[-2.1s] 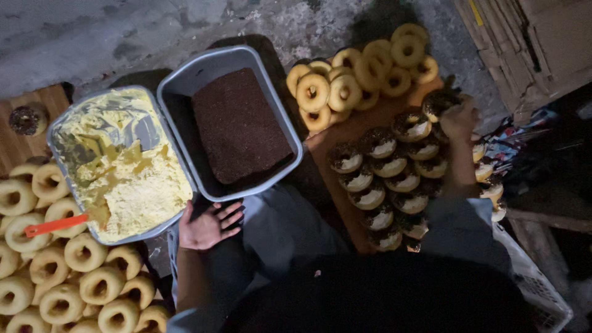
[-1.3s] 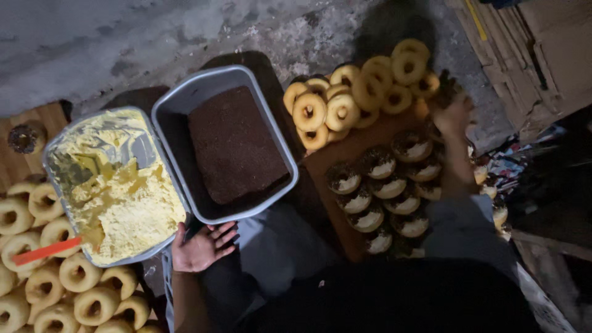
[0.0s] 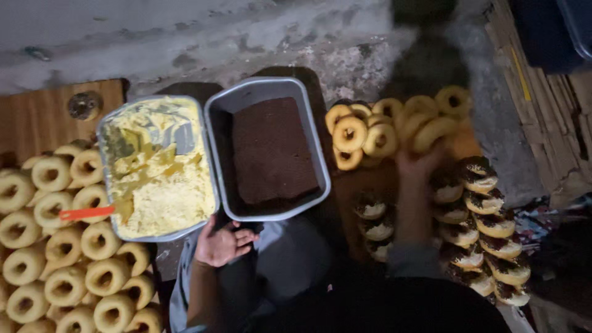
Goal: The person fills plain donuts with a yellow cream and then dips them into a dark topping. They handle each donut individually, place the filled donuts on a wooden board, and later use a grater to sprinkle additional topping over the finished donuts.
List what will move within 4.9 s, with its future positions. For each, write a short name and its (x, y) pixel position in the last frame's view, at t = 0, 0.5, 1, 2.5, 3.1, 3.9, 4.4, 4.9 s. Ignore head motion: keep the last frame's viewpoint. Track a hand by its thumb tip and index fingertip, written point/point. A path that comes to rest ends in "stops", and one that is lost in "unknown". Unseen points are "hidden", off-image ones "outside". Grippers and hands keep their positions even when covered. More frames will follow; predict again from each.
ring donut: (433, 135) (231, 228) (146, 218) (130, 292) (155, 288) (220, 196) (244, 166) (386, 170)
ring donut: (413, 130) (229, 235) (169, 246) (170, 252) (186, 253) (194, 239) (217, 238) (207, 238)
left hand: (212, 214)/(238, 225) (214, 231)/(239, 220) (139, 258)/(162, 233) (143, 250)/(171, 229) (155, 263)/(180, 237) (166, 245)/(187, 225) (190, 239)/(212, 224) (181, 240)/(203, 224)
right hand: (422, 134)/(426, 130) (237, 218)/(242, 204) (180, 218)/(163, 210) (185, 273)/(168, 261) (194, 266)/(178, 247) (242, 188)/(235, 170) (256, 165)/(253, 153) (407, 170)/(403, 161)

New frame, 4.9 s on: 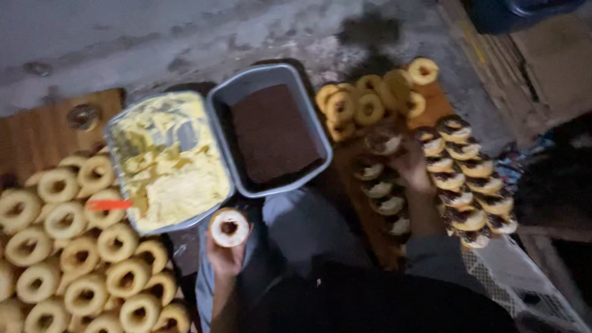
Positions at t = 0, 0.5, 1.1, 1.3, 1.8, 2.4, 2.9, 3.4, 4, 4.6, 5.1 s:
ring donut: (383, 141) (454, 109) (447, 118) stops
ring donut: (228, 228) (229, 224) (258, 223) (286, 223) (260, 158) (373, 140) (455, 97) (448, 102) (441, 104) stops
ring donut: (423, 70) (423, 70) (423, 70) (423, 70) (423, 70) (423, 70) (423, 70) (423, 70) (423, 70) (424, 64) (390, 109)
left hand: (205, 231)/(224, 215) (208, 224)/(224, 207) (233, 221)/(254, 210) (266, 207)/(279, 204) (233, 221)/(244, 214) (329, 218)/(316, 205) (333, 208)/(319, 199) stops
right hand: (399, 142)/(394, 136) (469, 109)/(472, 103) (379, 131)/(376, 127) (302, 202)/(291, 202) (263, 164)/(257, 152) (381, 146)/(378, 143) (467, 95)/(475, 92) (463, 102)/(469, 103) (442, 80)/(448, 82) (430, 58)/(432, 61) (398, 106)/(411, 98)

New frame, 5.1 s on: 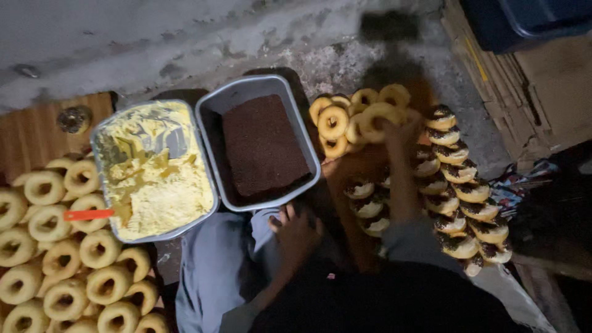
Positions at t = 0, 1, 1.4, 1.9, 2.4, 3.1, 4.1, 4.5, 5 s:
ring donut: (379, 121) (167, 198) (155, 238) (153, 237) (171, 224) (251, 161) (439, 119) (432, 92) (428, 103)
ring donut: (407, 120) (172, 255) (169, 246) (176, 243) (180, 235) (224, 228) (213, 231) (209, 232) (221, 232)
left hand: (318, 220)/(302, 211) (139, 263)/(156, 244) (141, 254)/(158, 232) (147, 250)/(165, 231) (149, 244)/(168, 224) (200, 231)/(219, 217) (187, 234)/(204, 217) (184, 233)/(201, 215) (199, 237)/(218, 217)
right hand: (387, 118)/(401, 111) (180, 210)/(167, 206) (173, 247)/(160, 238) (162, 250)/(149, 238) (182, 234)/(167, 220) (257, 167)/(250, 160) (449, 122)/(453, 116) (453, 83)/(450, 84) (411, 93)/(410, 91)

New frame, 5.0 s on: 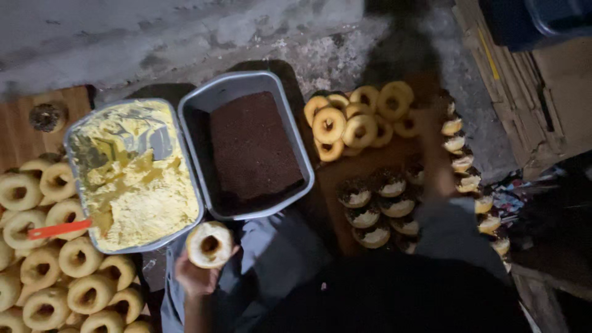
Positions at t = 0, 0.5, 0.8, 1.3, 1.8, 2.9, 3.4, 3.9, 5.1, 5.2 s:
ring donut: (209, 244) (249, 197) (236, 179) (320, 156) (439, 88) (422, 87) stops
ring donut: hidden hidden hidden hidden hidden hidden (411, 130) (284, 227) (135, 258) (136, 237)
ring donut: hidden hidden hidden hidden hidden hidden (394, 148) (292, 256) (147, 263) (152, 253)
left hand: (184, 252)/(205, 229) (219, 230)/(238, 221) (253, 231)/(256, 227) (309, 252)/(301, 246) (311, 239)/(304, 240) (313, 242)/(306, 242) (313, 244)/(308, 243) (263, 232)/(284, 223) (124, 264)/(139, 243) (132, 260)/(141, 242)
right hand: (418, 95)/(417, 92) (258, 182)/(249, 178) (234, 186)/(227, 175) (343, 147)/(335, 142) (460, 88)/(460, 85) (391, 104)/(395, 96) (398, 143)/(401, 132) (297, 261)/(292, 241) (155, 264)/(136, 259) (154, 249)/(137, 241)

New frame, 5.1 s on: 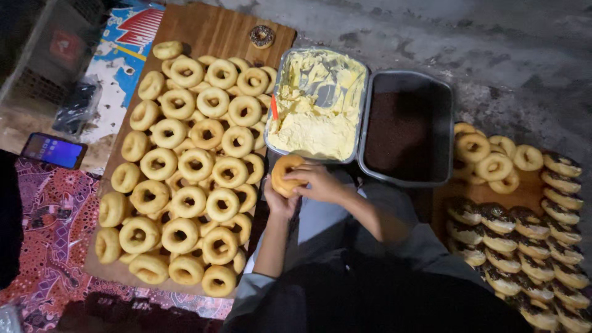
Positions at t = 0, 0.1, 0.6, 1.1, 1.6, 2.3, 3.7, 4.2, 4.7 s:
ring donut: (290, 172) (297, 158) (298, 164) (313, 168) (335, 167) (349, 202) (364, 183) (341, 149) (297, 186)
ring donut: (281, 184) (287, 179) (289, 179) (291, 183) (304, 187) (326, 191) (321, 195) (305, 195) (285, 192)
left hand: (267, 175)/(284, 166) (271, 176)/(284, 167) (270, 173)/(288, 165) (271, 177)/(290, 170) (282, 179)/(300, 172) (321, 202)/(325, 194) (298, 193)/(316, 182) (284, 202)/(299, 188) (273, 183)/(289, 174)
right hand: (299, 185)/(291, 172) (302, 174)/(296, 161) (300, 177)/(294, 165) (310, 184)/(305, 168) (328, 177)/(329, 155) (362, 201)/(353, 191) (342, 186)/(353, 166) (325, 152)/(331, 140) (295, 197)/(293, 180)

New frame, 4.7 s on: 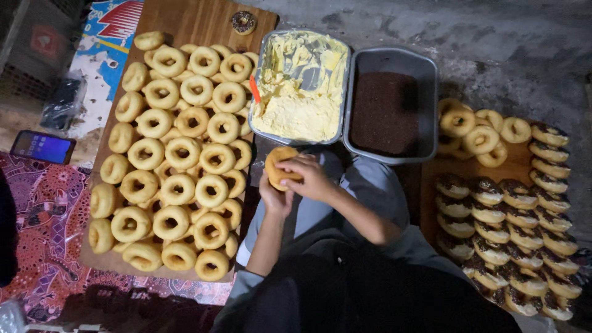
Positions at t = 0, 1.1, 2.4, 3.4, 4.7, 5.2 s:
ring donut: (282, 166) (373, 139) (528, 177) stops
ring donut: (277, 177) (317, 183) (306, 180) (372, 156) (535, 186) (529, 168)
left hand: (264, 169)/(279, 159) (299, 176)/(316, 171) (291, 173)/(303, 167) (318, 167)/(331, 168) (395, 190)/(383, 178) (394, 187)/(382, 175)
right hand: (285, 180)/(282, 163) (368, 143)/(367, 131) (537, 181)/(548, 177) (388, 151)/(385, 148) (545, 195)/(555, 184) (548, 165)/(548, 163)

